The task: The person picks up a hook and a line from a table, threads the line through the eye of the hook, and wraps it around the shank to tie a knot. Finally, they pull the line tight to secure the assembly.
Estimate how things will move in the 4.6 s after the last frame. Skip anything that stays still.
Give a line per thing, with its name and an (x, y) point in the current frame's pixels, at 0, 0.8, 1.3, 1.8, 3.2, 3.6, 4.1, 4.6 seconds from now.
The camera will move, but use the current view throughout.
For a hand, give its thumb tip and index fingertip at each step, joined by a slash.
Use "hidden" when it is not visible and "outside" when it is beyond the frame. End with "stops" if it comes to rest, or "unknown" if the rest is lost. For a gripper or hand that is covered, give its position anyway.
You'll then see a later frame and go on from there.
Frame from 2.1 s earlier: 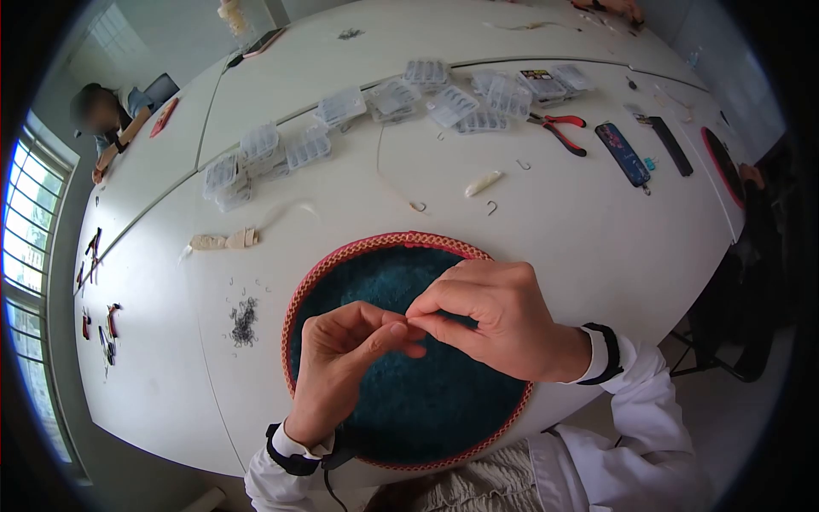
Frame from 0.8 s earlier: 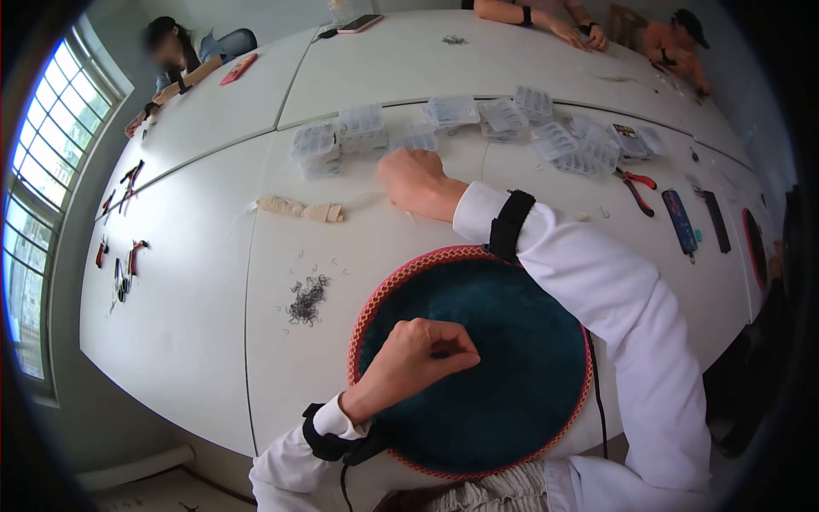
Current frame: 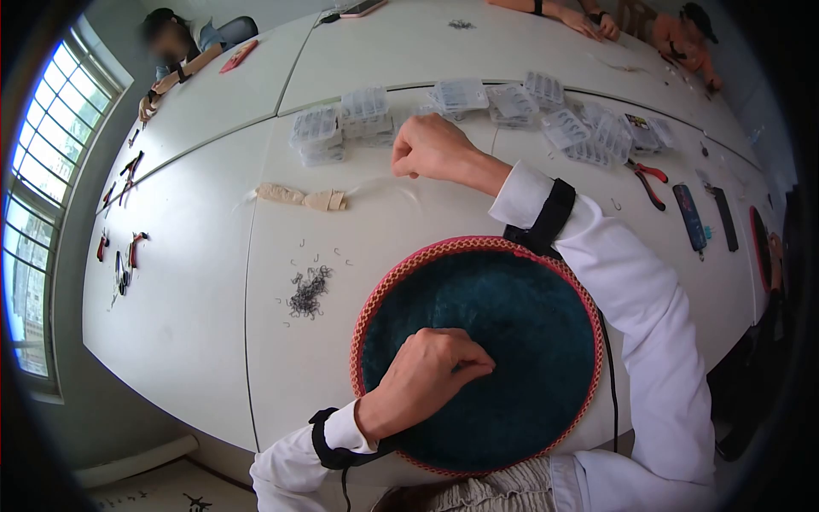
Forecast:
thin clear fishing line strand: (392, 183) (395, 172) (410, 168) (413, 165) hidden hidden hidden (617, 295)
left hand: (481, 371)/(487, 362) (394, 183)/(390, 162) (390, 179)/(388, 182) (388, 182)/(386, 185) (387, 186)/(388, 183) (382, 177)/(398, 122) (497, 345)/(504, 339) (486, 378)/(511, 364)
right hand: (403, 168)/(407, 169) (406, 171)/(410, 173) (424, 155)/(426, 160) (434, 158)/(435, 157) (721, 146)/(709, 144) (708, 308)/(704, 311) (662, 343)/(661, 345) (624, 271)/(617, 268)

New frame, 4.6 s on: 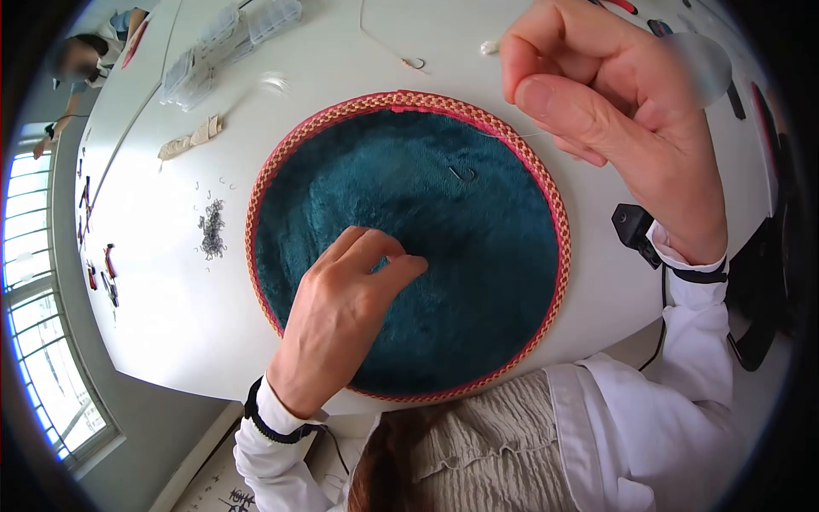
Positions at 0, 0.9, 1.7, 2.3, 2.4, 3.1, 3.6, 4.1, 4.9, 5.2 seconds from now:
small dark fishing hook: hidden hidden hidden (486, 120) (490, 127) (431, 110) (440, 117) (411, 108) (452, 159) (464, 175)
thin clear fishing line strand: (525, 136) hidden hidden hidden hidden (444, 95) (448, 89) (413, 84) (453, 135) (467, 155)
left hand: (379, 290)/(408, 267) (397, 298)/(409, 281) (393, 283)/(392, 275) (451, 141)/(444, 116) (448, 147)/(447, 122) (408, 104)/(440, 132) (405, 114)/(426, 116) (384, 107)/(428, 134) (443, 164)/(477, 166) (444, 172)/(465, 180)
right hand: (523, 83)/(512, 82) (580, 141)/(529, 67) (575, 139)/(515, 63) (580, 122)/outside (558, 116)/(516, 3) (462, 97)/(438, 74) (467, 95)/(441, 42) (429, 113)/(405, 72) (488, 151)/(488, 122) (510, 157)/(518, 140)

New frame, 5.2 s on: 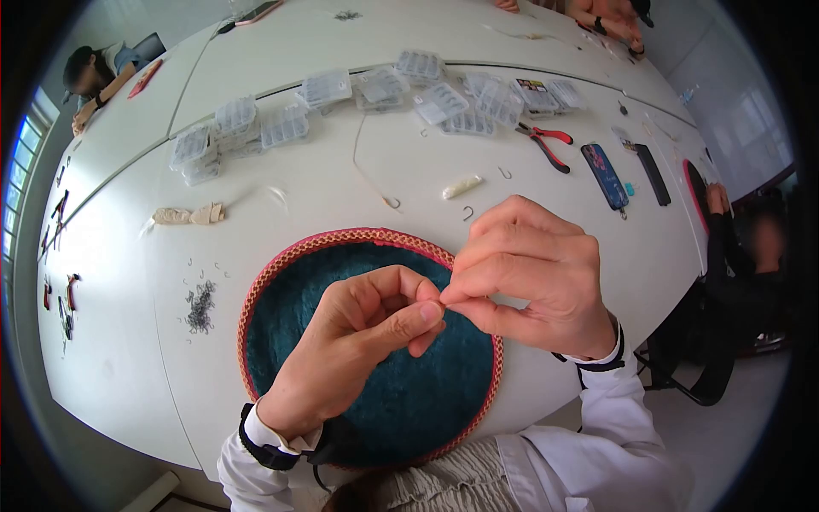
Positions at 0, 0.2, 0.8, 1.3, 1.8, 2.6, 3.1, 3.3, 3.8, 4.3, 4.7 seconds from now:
small dark fishing hook: (442, 303) (444, 304) (433, 309) (432, 313) (422, 309) (429, 315) (384, 265) hidden hidden hidden hidden
thin clear fishing line strand: (445, 295) (448, 300) (444, 306) (440, 310) (439, 302) (442, 307) (393, 253) (385, 253) (364, 253) (428, 273) (442, 265)
left hand: (432, 302)/(440, 305) (420, 287)/(438, 301) (431, 318)/(423, 321) (423, 319)/(414, 327) (415, 318)/(402, 325) (418, 324)/(404, 329) (369, 269)/(364, 286) (327, 255)/(329, 266) (343, 274)/(342, 290) (353, 272)/(350, 288) (362, 271)/(356, 288)
right hand: (463, 294)/(469, 290) (471, 286)/(476, 283) (456, 298)/(460, 297) (452, 312)/(454, 281) (465, 313)/(470, 264) (468, 304)/(470, 286) (468, 302)/(460, 282) (395, 354)/(365, 364) (454, 226)/(415, 259) (490, 210)/(437, 201) (526, 179)/(485, 153)

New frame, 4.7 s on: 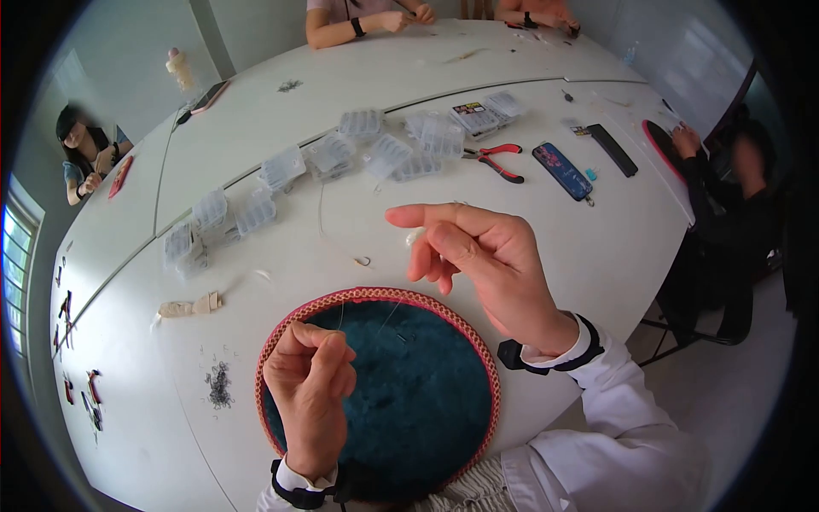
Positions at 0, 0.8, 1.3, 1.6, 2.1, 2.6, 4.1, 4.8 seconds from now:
small dark fishing hook: hidden hidden hidden hidden (375, 344) (380, 348) hidden (386, 364)
thin clear fishing line strand: (389, 316) (377, 320) (379, 326) (404, 355) (384, 327) (390, 329) (389, 353) hidden
left hand: (332, 333)/(332, 347) (362, 350)/(358, 354) (361, 343)/(354, 352) (364, 344)/(359, 354) (371, 355)/(360, 361) (375, 359)/(363, 362) (373, 365)/(368, 373) (385, 370)/(381, 377)
right hand: (437, 228)/(399, 216) (410, 330)/(404, 316) (426, 312)/(419, 303) (451, 263)/(445, 295) (434, 323)/(395, 315) (439, 332)/(427, 329) (401, 363)/(369, 337) (419, 356)/(396, 356)

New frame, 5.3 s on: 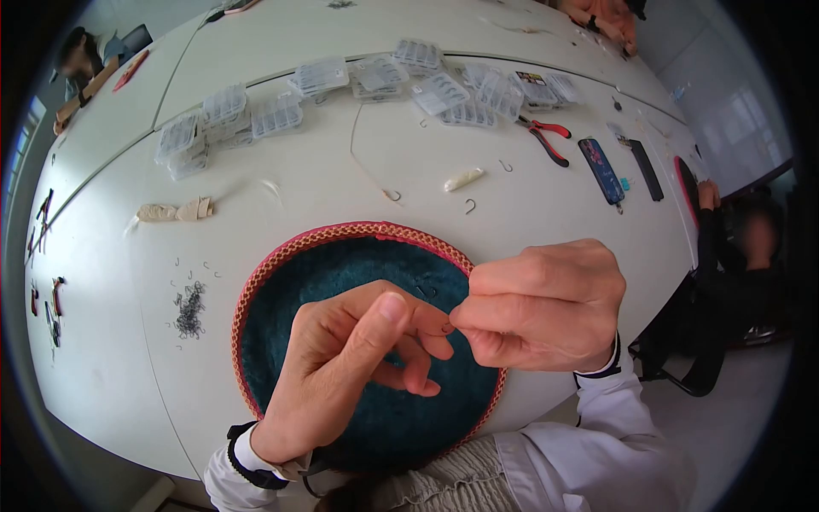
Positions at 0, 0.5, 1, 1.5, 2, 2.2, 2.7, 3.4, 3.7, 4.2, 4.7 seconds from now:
small dark fishing hook: (448, 329) (439, 325) (427, 321) (429, 324) (430, 328) (431, 329) stops
thin clear fishing line strand: hidden hidden (453, 310) (445, 322) (472, 348) (476, 347) (445, 330) (442, 331) stops
left hand: (401, 289)/(431, 333) (435, 334)/(422, 340) (411, 330)/(403, 335) (409, 334)/(398, 340) (417, 349)/(405, 350) (416, 346)/(402, 347) (416, 341)/(401, 344) (419, 346)/(409, 342) (415, 350)/(415, 345) (412, 348)/(414, 346) (406, 348)/(413, 348)
right hand: (480, 305)/(483, 314) (470, 314)/(467, 316) (463, 320)/(462, 282) (469, 326)/(477, 309) (474, 320)/(482, 303) (489, 313)/(497, 298) (470, 324)/(484, 321) (468, 324)/(474, 320) (467, 325)/(477, 323) (458, 329)/(461, 321) (461, 327)/(465, 319)

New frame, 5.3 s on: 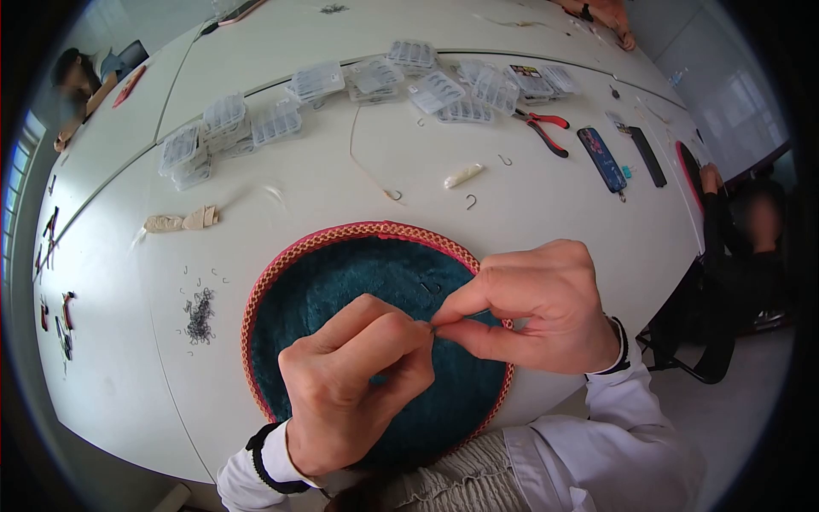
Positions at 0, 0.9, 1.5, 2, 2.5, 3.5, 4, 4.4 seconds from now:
small dark fishing hook: (433, 329) (429, 323) (427, 319) (436, 332) (402, 303) (429, 323) (405, 307) (408, 310)
thin clear fishing line strand: (435, 326) (437, 319) (438, 314) (443, 324) (412, 298) (437, 318) (425, 294) (432, 299)
left hand: (413, 349)/(415, 344) (430, 339)/(421, 323) (414, 327)/(405, 326) (422, 335)/(413, 339) (393, 308)/(382, 317) (417, 340)/(413, 332) (394, 313)/(382, 322) (396, 317)/(385, 321)
right hand: (459, 330)/(460, 317) (461, 323)/(470, 322) (464, 313)/(463, 299) (448, 305)/(451, 295) (432, 323)/(433, 314) (454, 310)/(466, 298) (447, 325)/(443, 315) (455, 308)/(462, 286)

